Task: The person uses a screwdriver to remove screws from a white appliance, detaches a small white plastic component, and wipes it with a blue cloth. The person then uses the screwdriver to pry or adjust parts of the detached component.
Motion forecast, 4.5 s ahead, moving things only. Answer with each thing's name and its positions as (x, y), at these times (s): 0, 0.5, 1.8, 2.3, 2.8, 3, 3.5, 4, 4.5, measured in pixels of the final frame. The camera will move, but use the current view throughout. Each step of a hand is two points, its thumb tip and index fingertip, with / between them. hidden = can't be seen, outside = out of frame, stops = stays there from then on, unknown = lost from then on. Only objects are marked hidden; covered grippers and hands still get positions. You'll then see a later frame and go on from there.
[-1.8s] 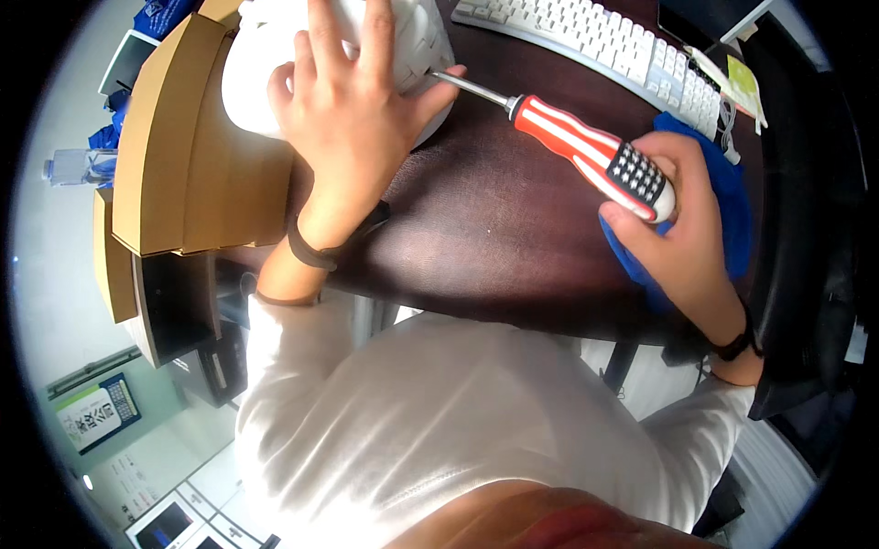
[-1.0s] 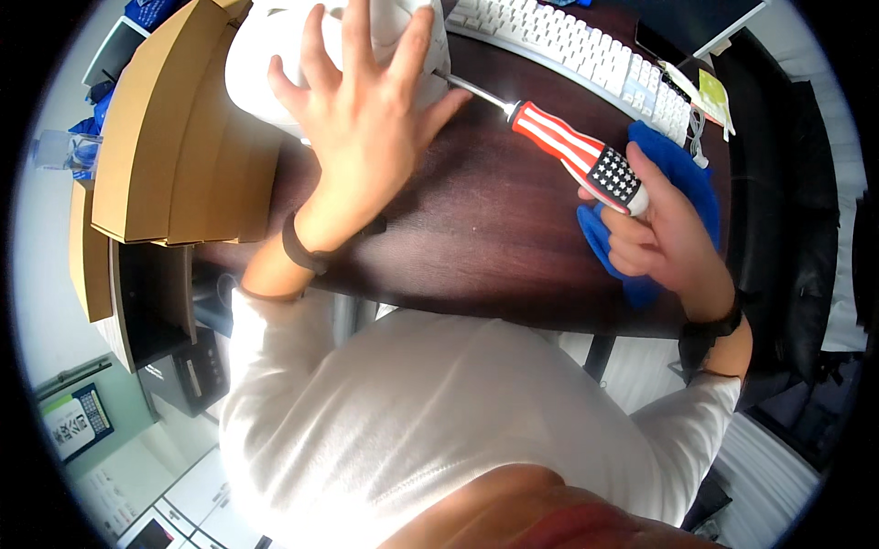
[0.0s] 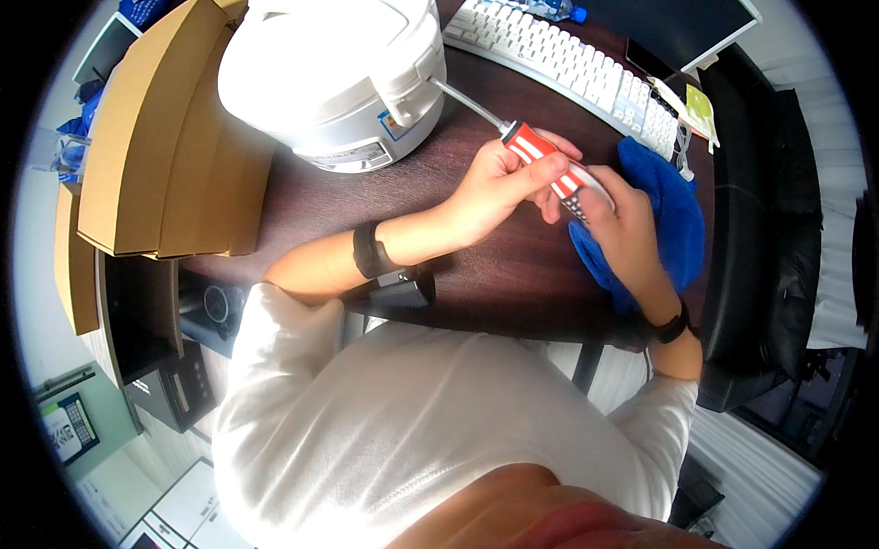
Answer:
stars-and-stripes screwdriver: (543, 154) (541, 148) (509, 124) stops
left hand: (557, 153)/(576, 159) (547, 140)/(578, 153) (515, 107)/(549, 138) (491, 91)/(539, 127) (513, 108)/(544, 140) (515, 107)/(550, 135) (508, 104)/(541, 128) stops
right hand: (578, 192)/(577, 187) (562, 204)/(585, 159) (537, 182)/(561, 136) (537, 184)/(560, 132) (531, 189)/(558, 138) (592, 126)/(569, 194) (579, 140)/(552, 198) (574, 134)/(542, 179) (574, 142)/(546, 178)

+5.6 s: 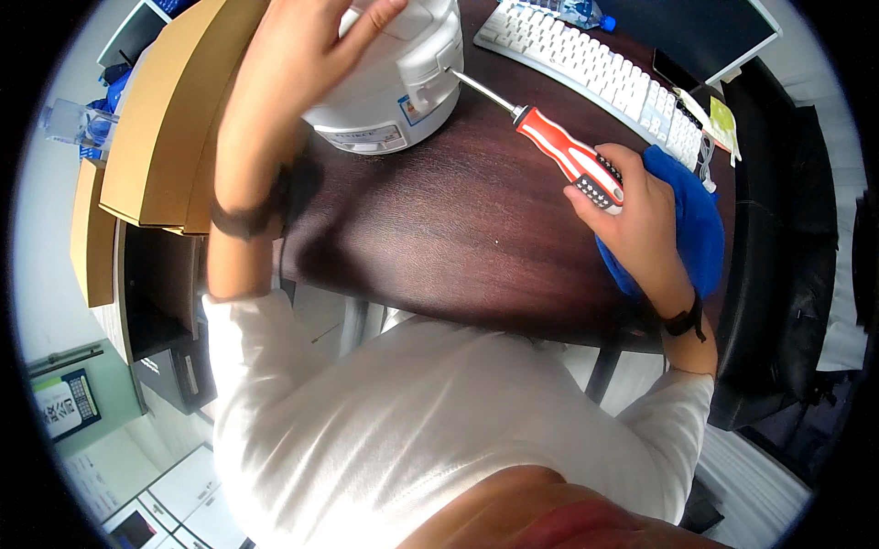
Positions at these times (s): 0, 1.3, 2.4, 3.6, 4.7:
stars-and-stripes screwdriver: (558, 144) (552, 151) (543, 145) (538, 157) (545, 147)
left hand: outside outside outside outside (391, 79)/(411, 1)
right hand: (564, 194)/(598, 151) (593, 151)/(560, 190) (547, 180)/(574, 149) (561, 178)/(538, 184) (575, 145)/(540, 184)

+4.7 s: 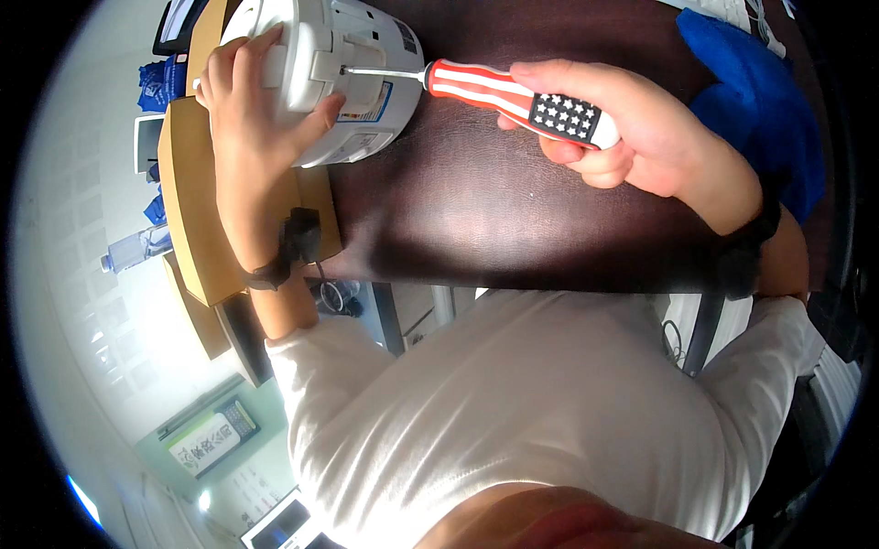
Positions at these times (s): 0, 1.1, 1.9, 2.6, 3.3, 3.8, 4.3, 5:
stars-and-stripes screwdriver: (492, 89) (499, 82) (492, 102) (497, 89) (546, 90) (543, 77) (535, 81) (535, 81)
white rice cooker: (316, 78) (314, 77) (314, 75) (313, 78) (317, 75) (312, 85) (293, 103) (279, 111)
small metal screw: (343, 70) (343, 70) (343, 70) (357, 74) (432, 57) (432, 57) (445, 46) (464, 30)
left hand: (327, 96)/(280, 31) (336, 85)/(277, 32) (341, 83)/(280, 31) (340, 83)/(279, 31) (343, 89)/(280, 33) (342, 83)/(278, 28) (346, 78)/(286, 23) (330, 78)/(270, 29)
right hand: (526, 67)/(514, 133) (575, 73)/(550, 86) (544, 163)/(562, 96) (560, 89)/(550, 116) (574, 108)/(580, 96) (583, 100)/(593, 76) (464, 55)/(464, 30) (477, 27)/(482, 36)

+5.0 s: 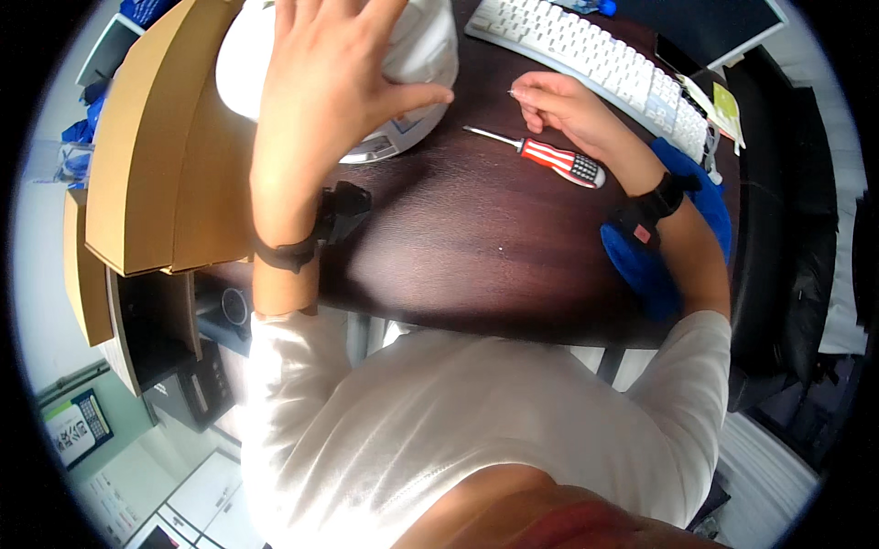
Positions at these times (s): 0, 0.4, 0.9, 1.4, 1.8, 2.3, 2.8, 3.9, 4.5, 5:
stars-and-stripes screwdriver: (547, 154) (547, 154) (547, 154) (543, 139) (550, 122) (574, 130) (583, 138) (586, 141) (604, 135) (567, 137)
small metal screw: (511, 92) (564, 125) (551, 139) (506, 118) (497, 114) (494, 113) (491, 110) (493, 115) (495, 92) (444, 73)
left hand: (408, 70)/outside (535, 143)/(535, 121) (535, 144)/(535, 134) (500, 118)/(502, 114) (490, 111)/(495, 116) (488, 110)/(493, 117) (486, 107)/(491, 111) (492, 114)/(494, 116) (467, 92)/(491, 88) (415, 119)/(357, 10)
right hand: (516, 93)/(510, 101) (564, 122)/(548, 125) (556, 139)/(541, 145) (541, 147)/(549, 129) (559, 142)/(566, 110) (587, 144)/(588, 124) (601, 147)/(600, 130) (605, 155)/(605, 136) (627, 155)/(617, 131) (589, 175)/(587, 135)

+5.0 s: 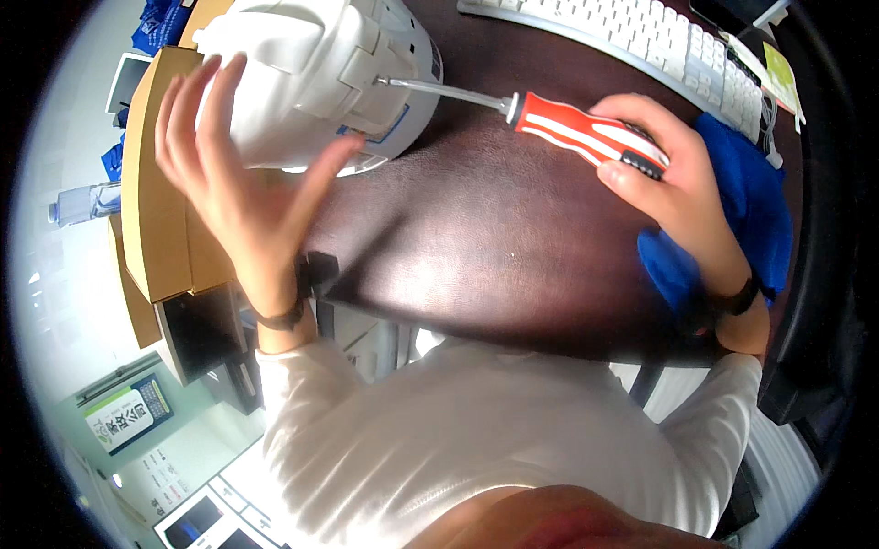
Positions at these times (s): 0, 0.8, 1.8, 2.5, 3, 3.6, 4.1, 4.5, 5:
stars-and-stripes screwdriver: (563, 126) (532, 142) (503, 146) (529, 160) (555, 148) (547, 153) (551, 151) (544, 154) (533, 168)
left hand: (364, 138)/(243, 62) (355, 93)/(318, 13) (364, 87)/(323, 19) (378, 84)/(339, 16) (387, 79)/(345, 10) (384, 81)/(347, 15) (375, 82)/(345, 15) stops
right hand: (598, 173)/(594, 120) (552, 186)/(559, 135) (545, 185)/(559, 174) (586, 219)/(592, 162) (592, 222)/(620, 166) (607, 196)/(590, 210) (604, 199)/(598, 208) (645, 164)/(608, 250) (569, 243)/(599, 186)

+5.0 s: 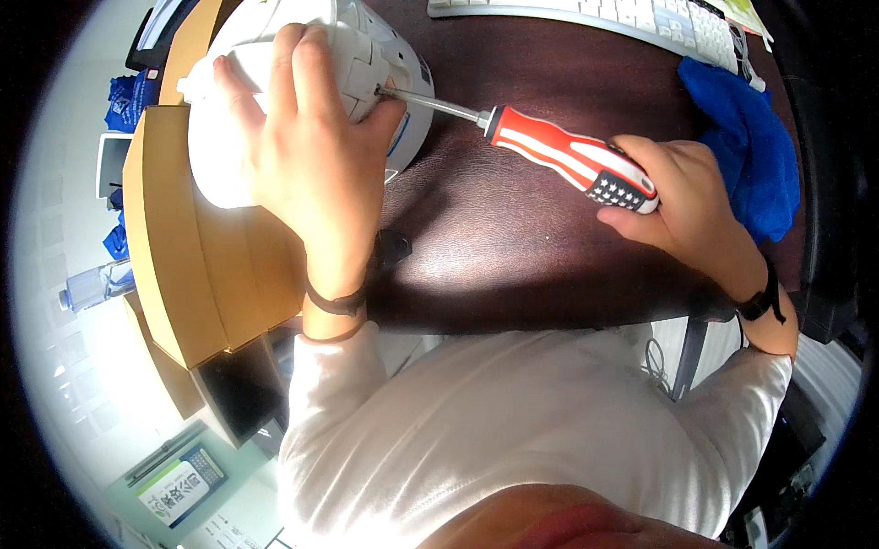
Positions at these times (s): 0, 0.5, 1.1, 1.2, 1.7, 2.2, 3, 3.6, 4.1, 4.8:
stars-and-stripes screwdriver: (549, 145) (552, 145) (560, 122) (560, 128) (557, 132) (557, 126) (569, 122) (568, 123) (563, 118) (564, 107)
right hand: (601, 210)/(616, 147) (593, 205)/(623, 139) (618, 181)/(633, 112) (612, 187)/(635, 126) (617, 151)/(605, 159) (618, 115)/(616, 188) (615, 184)/(635, 116) (607, 187)/(625, 104) (605, 191)/(617, 111) (624, 162)/(634, 104)

